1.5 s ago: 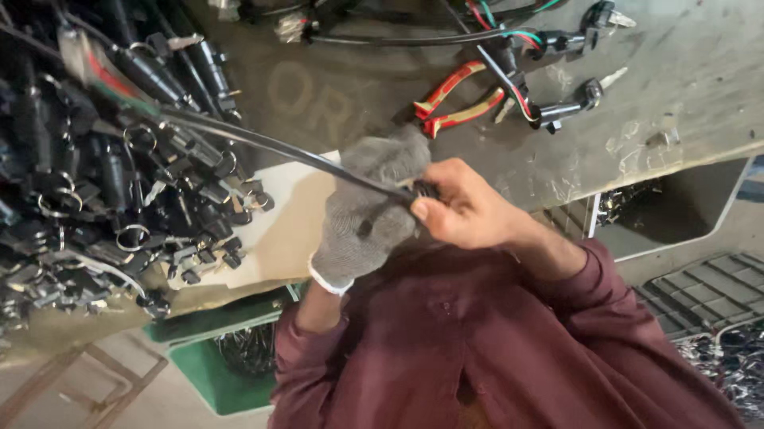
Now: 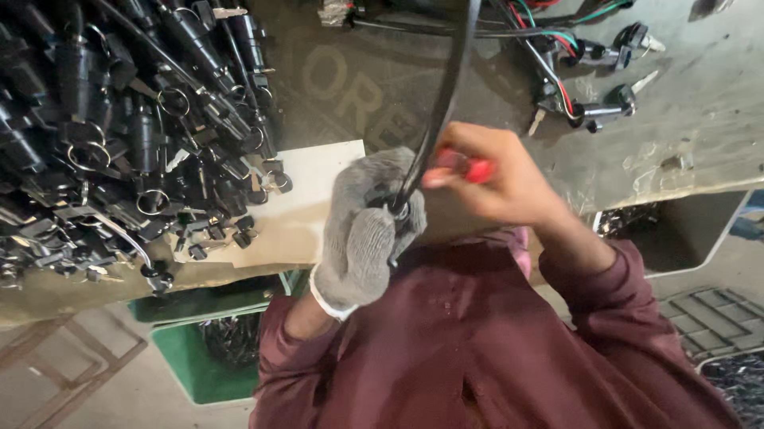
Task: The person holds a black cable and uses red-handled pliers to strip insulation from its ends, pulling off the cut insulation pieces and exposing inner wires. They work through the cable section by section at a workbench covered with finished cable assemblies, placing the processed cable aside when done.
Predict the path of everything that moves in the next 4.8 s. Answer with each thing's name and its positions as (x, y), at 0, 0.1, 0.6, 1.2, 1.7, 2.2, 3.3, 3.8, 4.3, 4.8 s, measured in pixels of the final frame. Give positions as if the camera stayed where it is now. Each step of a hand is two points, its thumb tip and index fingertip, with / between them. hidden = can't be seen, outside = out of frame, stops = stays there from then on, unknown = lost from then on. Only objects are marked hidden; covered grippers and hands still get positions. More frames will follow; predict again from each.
red and yellow handled pliers: (461, 167) (436, 178) (437, 175) (448, 184) (442, 197) (423, 165) (443, 128) stops
black cable with ignition lock: (444, 101) (477, 111) (447, 95) (473, 98) (542, 146) (358, 192) hidden hidden hidden hidden
black cable with ignition lock: (483, 35) (483, 35) (483, 35) (483, 35) (483, 35) (483, 35) (341, 319) (285, 178) (529, 242) (299, 177)
left hand: (388, 214)/(401, 166) (385, 214)/(392, 161) (419, 225)/(386, 157) (404, 194)/(381, 164) (428, 257)/(439, 183) (378, 190)/(341, 142) (407, 158)/(414, 135) (395, 222)/(398, 198) (480, 260)/(478, 242) (389, 169)/(371, 139)
right hand: (434, 176)/(444, 156) (420, 184)/(439, 164) (431, 185)/(434, 149) (437, 196)/(453, 169) (416, 199)/(437, 176) (417, 175)/(430, 136) (403, 299)/(392, 290) (433, 252)/(447, 208) outside/(702, 215) (426, 180)/(416, 144)

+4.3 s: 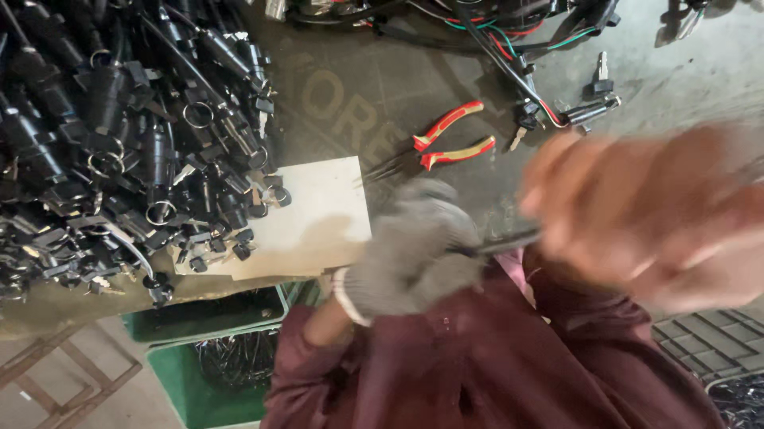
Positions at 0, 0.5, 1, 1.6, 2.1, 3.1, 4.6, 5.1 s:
black cable with ignition lock: (507, 244) (298, 191) (277, 207) (293, 187) (279, 158) (318, 113) (347, 88) (364, 94)
left hand: (467, 266)/(466, 250) (381, 182)/(365, 155) (416, 195)/(397, 179) (408, 196)/(399, 173) (403, 194)/(391, 170) (401, 196)/(386, 165) (399, 203)/(395, 146) (373, 190)/(380, 166)
right hand: (722, 210)/(662, 217) (419, 195)/(408, 160) (442, 193)/(425, 161) (421, 197)/(412, 164) (413, 200)/(396, 174) (415, 193)/(402, 190) (414, 215)/(434, 177) (404, 209)/(427, 145)

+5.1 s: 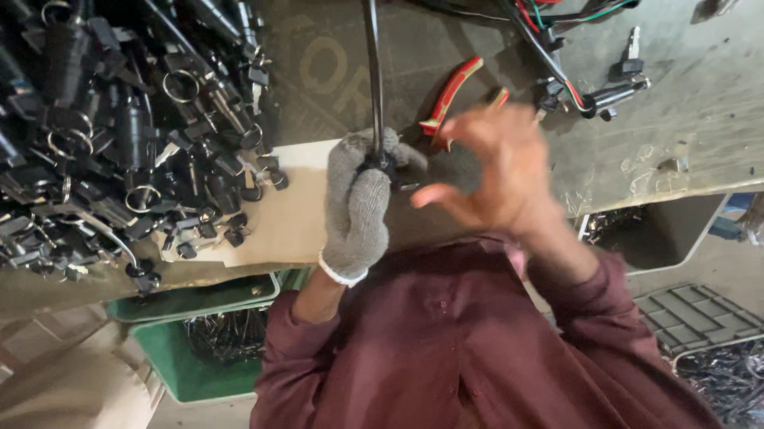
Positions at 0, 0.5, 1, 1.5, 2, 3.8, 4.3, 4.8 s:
red and yellow handled pliers: (437, 131) (531, 121) (441, 172) (444, 179) (444, 197) (459, 126) stops
black cable with ignition lock: (374, 66) (460, 82) (510, 103) (443, 81) (469, 84) hidden hidden hidden
black cable with ignition lock: (534, 42) (534, 42) (534, 42) (534, 42) (534, 42) (367, 224) (330, 179) (562, 252)
left hand: (381, 176)/(388, 148) (390, 194)/(411, 170) (400, 198)/(394, 143) (427, 200)/(391, 146) (407, 194)/(401, 154) (451, 175)/(473, 159) (330, 216)/(373, 196) (535, 306)/(516, 256)
right hand: (411, 195)/(441, 127) (453, 165)/(462, 141) (397, 173)/(445, 150) (440, 185)/(450, 159) (429, 202)/(446, 175) (456, 215)/(475, 211) (416, 218)/(429, 179) outside

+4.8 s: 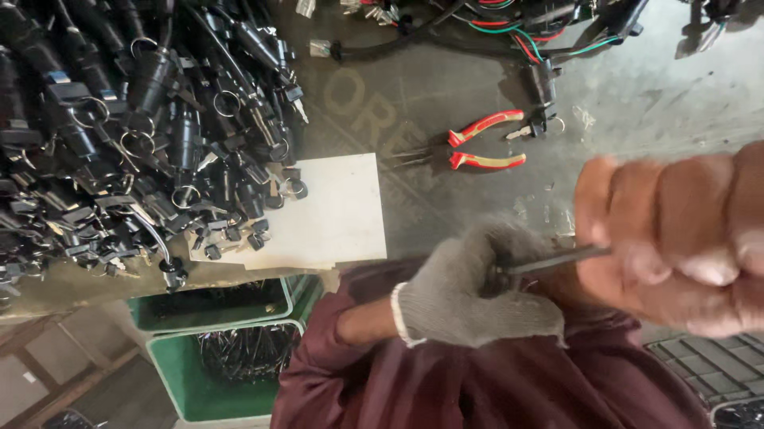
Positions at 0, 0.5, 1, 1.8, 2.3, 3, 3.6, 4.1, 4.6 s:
black cable with ignition lock: (555, 260) (487, 162) (277, 184) (370, 110) (449, 82) (372, 114) (395, 81) (359, 84) (363, 74)
left hand: (530, 310)/(512, 263) (432, 208)/(454, 215) (429, 202)/(410, 182) (435, 199)/(417, 174) (419, 208)/(409, 162) (437, 228)/(441, 189) (423, 192)/(425, 155) (362, 182)/(394, 145) (364, 204)/(394, 166)
right hand: outside/(733, 254) (622, 71)/(571, 61) (433, 201)/(427, 169) (442, 201)/(437, 170) (439, 183)/(436, 152) (426, 213)/(426, 216) (446, 183)/(455, 163) outside/(488, 428) outside

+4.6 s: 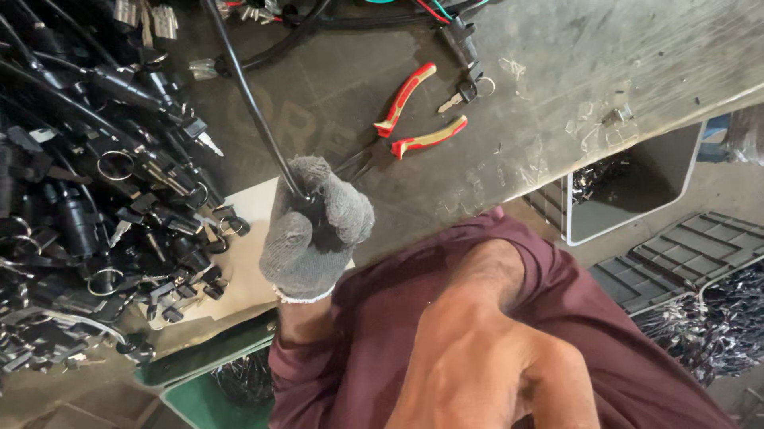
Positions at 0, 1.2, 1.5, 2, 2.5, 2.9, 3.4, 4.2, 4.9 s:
red and yellow handled pliers: (394, 137) (394, 137) (394, 137) (386, 128) (466, 128) (404, 186) (396, 187) (403, 190) (392, 193)
black cable with ignition lock: (245, 89) (328, 87) (435, 97) (365, 97) (416, 97) (453, 117) (437, 127) (388, 101) (409, 132)
left hand: (296, 231)/(319, 177) (379, 193)/(370, 161) (395, 214)/(392, 190) (362, 208)/(371, 177) (334, 220)/(354, 165) (346, 224)/(355, 167) (337, 185)/(351, 152) (388, 223)/(334, 192) (398, 249)/(350, 180)
right hand: outside (375, 200)/(381, 157) (425, 164)/(412, 142) (364, 164)/(370, 104) (407, 183)/(404, 160) (369, 195)/(397, 160) (365, 193)/(400, 166) (394, 193)/(404, 165) (357, 193)/(387, 175)

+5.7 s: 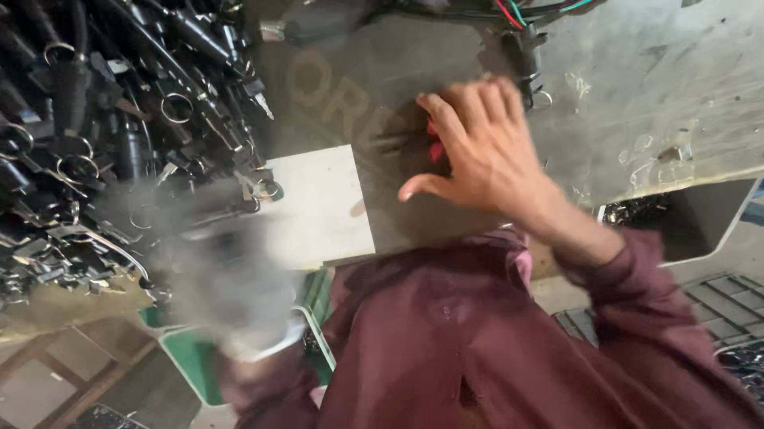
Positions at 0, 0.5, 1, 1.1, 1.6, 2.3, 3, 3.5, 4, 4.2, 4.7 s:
red and yellow handled pliers: (434, 139) (447, 117) stops
black cable with ignition lock: hidden hidden (550, 69) (530, 153) (454, 169) (313, 187) (368, 89) (266, 228) (269, 227) (268, 186) (283, 129)
left hand: (295, 212)/(204, 169) (401, 182)/(353, 118) (499, 188)/(453, 118) (524, 187)/(490, 132) (444, 183)/(442, 148) (455, 256)/(440, 212) (369, 196)/(397, 156) (394, 215)/(378, 183) (420, 202)/(402, 183) (411, 202)/(401, 181) (408, 179)/(380, 135)

